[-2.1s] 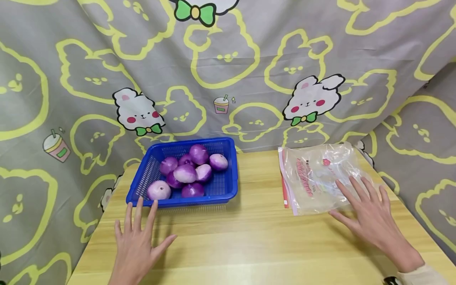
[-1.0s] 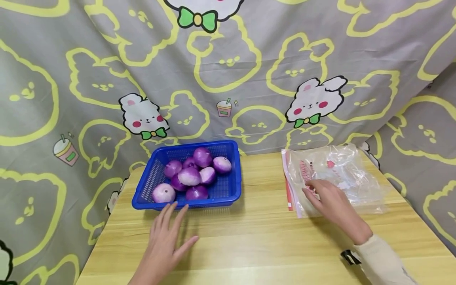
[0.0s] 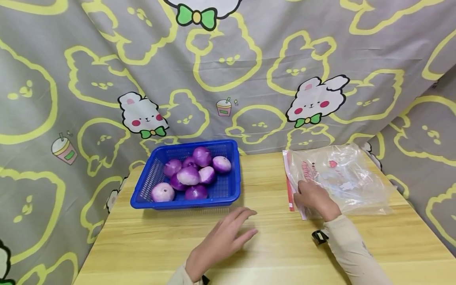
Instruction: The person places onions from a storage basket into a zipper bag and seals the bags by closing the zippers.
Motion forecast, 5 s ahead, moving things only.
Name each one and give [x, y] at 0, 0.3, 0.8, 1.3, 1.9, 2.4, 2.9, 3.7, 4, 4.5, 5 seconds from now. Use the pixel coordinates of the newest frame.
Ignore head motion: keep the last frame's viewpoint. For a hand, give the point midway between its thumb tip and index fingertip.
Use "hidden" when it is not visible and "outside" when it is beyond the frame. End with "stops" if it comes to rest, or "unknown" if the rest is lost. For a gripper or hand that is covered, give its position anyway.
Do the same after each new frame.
clear zipper bag with pale pink zipper: [332, 180] [333, 180] [327, 183] [309, 184] [303, 187] [270, 178] [265, 178] [261, 181] [259, 184] [261, 182] [265, 189]
left hand: [258, 223] [277, 212] [284, 198] [274, 191] [275, 194] [244, 179] [245, 173] [234, 189] [232, 191] [239, 192] [236, 196]
right hand: [300, 197] [305, 196] [300, 195] [289, 199] [278, 182] [276, 162] [280, 172] [287, 177] [292, 184] [288, 172] [302, 183]

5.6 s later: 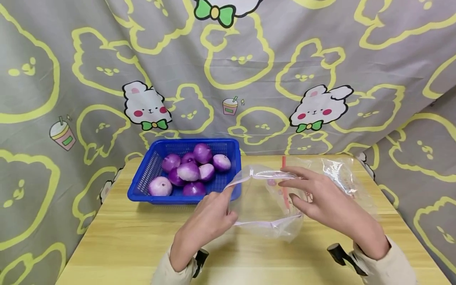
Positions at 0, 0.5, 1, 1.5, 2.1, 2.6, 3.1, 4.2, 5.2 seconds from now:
purple onion with white patch: [189, 172] [189, 172] [189, 172] [189, 172] [189, 171] [190, 171] [190, 171] [194, 169] [207, 164]
left hand: [234, 199] [235, 197] [237, 197] [217, 173] [200, 166] [195, 169] [194, 170] [196, 168] [205, 162]
right hand: [284, 192] [270, 191] [271, 188] [272, 189] [273, 188] stops

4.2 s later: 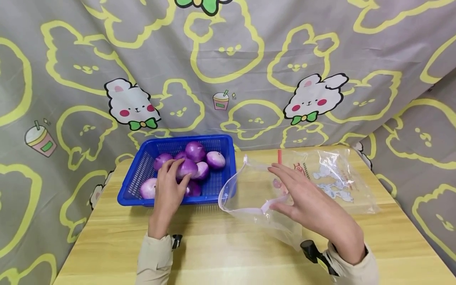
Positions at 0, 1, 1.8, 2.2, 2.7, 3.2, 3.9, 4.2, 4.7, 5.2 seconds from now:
purple onion with white patch: [186, 169] [197, 164] [216, 171] [226, 179] [237, 188] [238, 193] [273, 208] stops
left hand: [187, 168] [195, 162] [215, 174] [225, 182] [237, 191] [240, 197] [236, 194] [236, 196] [226, 186] [209, 177]

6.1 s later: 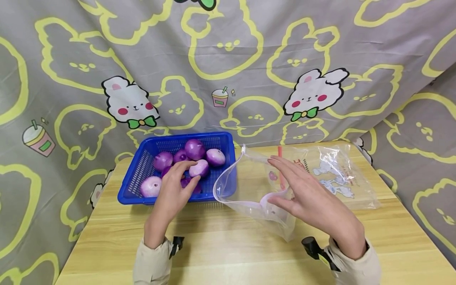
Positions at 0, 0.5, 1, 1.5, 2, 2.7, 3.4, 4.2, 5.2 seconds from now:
dark purple onion: [191, 186] [191, 186] [196, 184] [191, 184] [191, 184] [186, 182] [182, 176] [181, 165] [186, 159]
left hand: [197, 171] [188, 175] [190, 177] [188, 182] [187, 182] [186, 179] [181, 173] [181, 163] [186, 160]

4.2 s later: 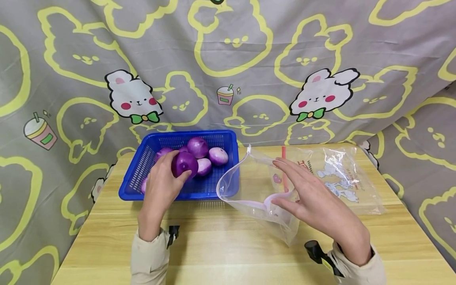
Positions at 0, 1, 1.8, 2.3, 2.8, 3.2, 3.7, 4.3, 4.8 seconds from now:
dark purple onion: [185, 165] [191, 160] [217, 169] [235, 180] [239, 183] [240, 187] [266, 189] stops
left hand: [184, 162] [189, 159] [217, 170] [236, 180] [241, 185] [241, 186] [239, 186] [230, 182] [225, 178]

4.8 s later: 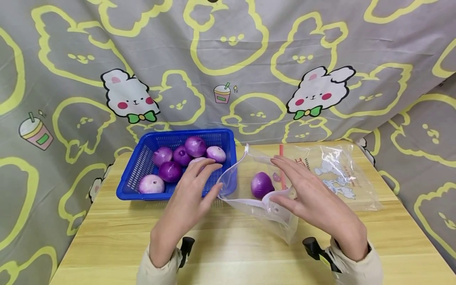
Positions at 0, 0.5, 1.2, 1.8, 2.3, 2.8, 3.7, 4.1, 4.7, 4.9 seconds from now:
clear zipper bag with pale pink zipper: [259, 195] [259, 195] [264, 196] [267, 198] stops
round purple onion: [195, 146] [195, 146] [195, 146] [201, 148] [200, 148] [200, 162] [200, 164] stops
left hand: [222, 176] [213, 171] [213, 164] [204, 149] [198, 148] [199, 157] [200, 160] stops
right hand: [272, 179] [272, 179] [276, 179] [280, 180] [283, 179] unknown

